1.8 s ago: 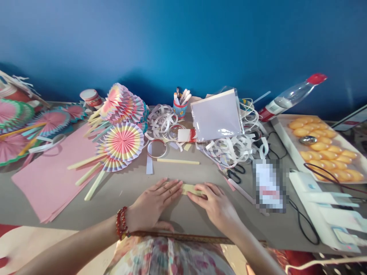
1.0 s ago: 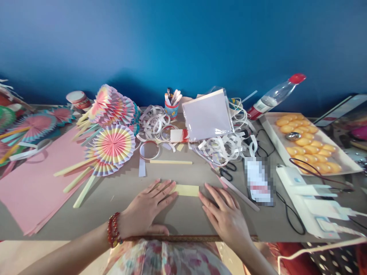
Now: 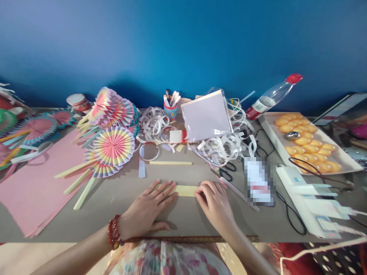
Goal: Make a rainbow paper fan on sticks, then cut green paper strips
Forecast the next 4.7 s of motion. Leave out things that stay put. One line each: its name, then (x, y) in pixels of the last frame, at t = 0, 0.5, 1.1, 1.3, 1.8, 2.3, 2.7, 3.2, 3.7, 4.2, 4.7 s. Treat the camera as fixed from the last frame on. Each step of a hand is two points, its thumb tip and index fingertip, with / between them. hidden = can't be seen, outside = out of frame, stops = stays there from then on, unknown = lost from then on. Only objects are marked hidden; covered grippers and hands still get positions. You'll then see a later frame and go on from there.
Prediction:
folded yellow paper strip: (185, 190) (175, 185) (179, 190) (178, 188) (175, 191) (175, 190) (175, 189) (176, 189) (176, 189) (176, 189) (169, 188)
left hand: (172, 230)/(180, 194) (171, 207)/(176, 188) (164, 198)/(178, 196) (165, 194)/(177, 192) (162, 196)/(165, 194) (161, 189)/(162, 191) (163, 187)/(161, 191) (163, 185)/(160, 190) (162, 186)/(161, 190) (163, 186)/(161, 191) (152, 184)/(151, 189)
right hand: (200, 191)/(201, 196) (192, 200)/(188, 196) (187, 190)/(184, 191) (185, 192)/(184, 192) (188, 194)/(188, 199) (187, 192)/(189, 195) (188, 190)/(191, 195) (189, 189)/(192, 194) (190, 189)/(191, 193) (191, 190)/(186, 191) (185, 194)/(173, 191)

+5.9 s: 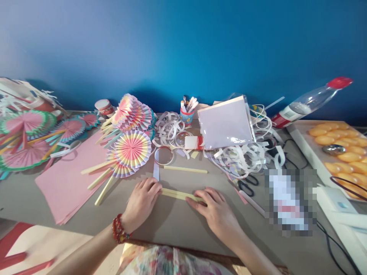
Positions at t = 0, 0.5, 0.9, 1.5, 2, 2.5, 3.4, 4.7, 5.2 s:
folded yellow paper strip: (180, 195) (181, 195) (182, 195) (188, 197) (191, 198) (189, 199) (185, 196) stops
left hand: (159, 189)/(161, 192) (161, 198)/(177, 196) (155, 211)/(168, 193) (177, 245)/(189, 198) (176, 244)/(188, 198) (176, 235)/(188, 199) (170, 190)/(168, 192) (158, 192)/(176, 187) (162, 199)/(184, 195)
right hand: (202, 203)/(187, 199) (200, 204)/(187, 199) (200, 204)/(188, 200) (197, 205)/(187, 199) (217, 211)/(202, 204) (198, 204)/(194, 204) (201, 194)/(203, 198) (206, 197)/(195, 191) (197, 200)/(186, 195)

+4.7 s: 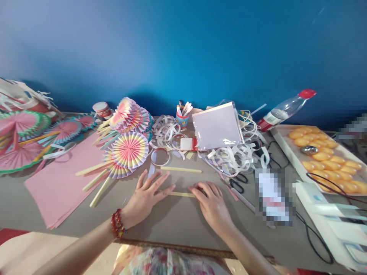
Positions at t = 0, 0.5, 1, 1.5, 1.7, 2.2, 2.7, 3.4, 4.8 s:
folded yellow paper strip: (181, 194) (180, 194) (181, 194) (178, 195) (178, 195) (179, 197) (179, 197) (179, 197) (175, 201)
folded yellow paper strip: (181, 169) (181, 169) (181, 169) (181, 169) (181, 169) (183, 174) (183, 173) (182, 178) (174, 186)
left hand: (154, 191)/(172, 186) (158, 198)/(180, 193) (160, 215)/(166, 192) (154, 214)/(161, 194) (149, 213)/(157, 196) (174, 177)/(179, 171) (169, 179)/(165, 183) (169, 184)/(169, 186) (170, 191)/(170, 194)
right hand: (201, 195)/(190, 190) (192, 198)/(181, 194) (206, 211)/(198, 194) (206, 207)/(197, 194) (208, 206)/(201, 193) (198, 173)/(194, 176) (203, 175)/(198, 172) (200, 180)/(199, 184) (193, 197)/(194, 196)

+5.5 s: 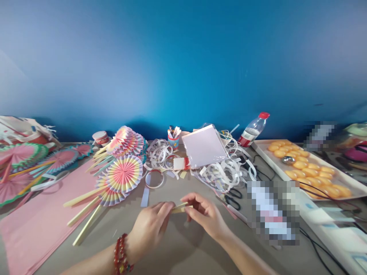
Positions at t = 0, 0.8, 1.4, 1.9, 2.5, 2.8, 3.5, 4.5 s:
folded yellow paper strip: (177, 211) (184, 216) (177, 218) (173, 224) (155, 194) (166, 213) (173, 231) (178, 250)
folded yellow paper strip: (178, 206) (186, 211) (175, 212) (168, 218) (148, 191) (159, 208) (169, 227) (172, 245)
thin roll of tape: (154, 179) (154, 179) (154, 179) (154, 179) (172, 187) (180, 208) (176, 212) (182, 221)
left hand: (168, 213)/(175, 211) (186, 213)/(186, 223) (178, 216)/(172, 223) (170, 222)/(165, 227) (147, 195)/(152, 198) (158, 211)/(157, 219) (162, 226)/(166, 229) (166, 240)/(172, 244)
right hand: (185, 207)/(183, 204) (190, 204)/(192, 206) (181, 211)/(179, 208) (173, 194)/(171, 194) (179, 194)/(181, 194) (188, 210)/(192, 211) (187, 219)/(186, 218) (185, 200)/(179, 202)

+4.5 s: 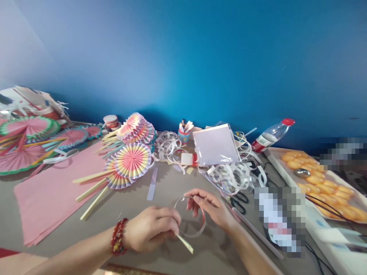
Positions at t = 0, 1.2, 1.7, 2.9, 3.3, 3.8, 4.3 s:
folded yellow paper strip: (185, 244) (185, 181) (176, 180) stops
folded yellow paper strip: (183, 240) (183, 177) (169, 174) stops
thin roll of tape: (190, 216) (202, 210) (201, 209) (199, 192) stops
rainbow pleated paper fan with pink back: (132, 160) (132, 160) (133, 160) (147, 173) (173, 196) (177, 203) (182, 200)
left hand: (174, 232)/(179, 236) (178, 180)/(180, 178) (134, 165)/(139, 156) (132, 163)/(129, 155) (159, 189)/(156, 175) (165, 198)/(168, 182) (173, 212)/(186, 183)
right hand: (195, 196)/(186, 197) (196, 192)/(190, 192) (196, 194)/(191, 191) (185, 203)/(180, 183) (190, 215)/(189, 186) (200, 201)/(197, 181) (200, 195)/(194, 181)

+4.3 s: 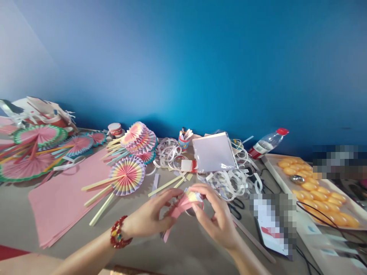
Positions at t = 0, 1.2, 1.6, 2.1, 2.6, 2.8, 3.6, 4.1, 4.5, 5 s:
rainbow pleated paper fan with pink back: (181, 208) (184, 227) (180, 207) (178, 204) (179, 205) (180, 208) (178, 217) (175, 213) (171, 214) (172, 207)
left hand: (173, 219)/(185, 192) (177, 208)/(173, 208) (167, 195)/(162, 196) (164, 203)/(161, 199) (167, 210)/(172, 192) (170, 229)/(173, 192) (180, 239)/(183, 198) (173, 226)/(180, 199) (172, 226)/(177, 203) (172, 211)/(175, 203)
right hand: (197, 204)/(192, 192) (197, 198)/(195, 185) (194, 205)/(190, 198) (193, 202)/(189, 197) (190, 203)/(187, 197) (189, 205)/(185, 197) (183, 213)/(175, 203) (173, 241)/(188, 189) (177, 224)/(180, 195) (178, 216)/(182, 207)

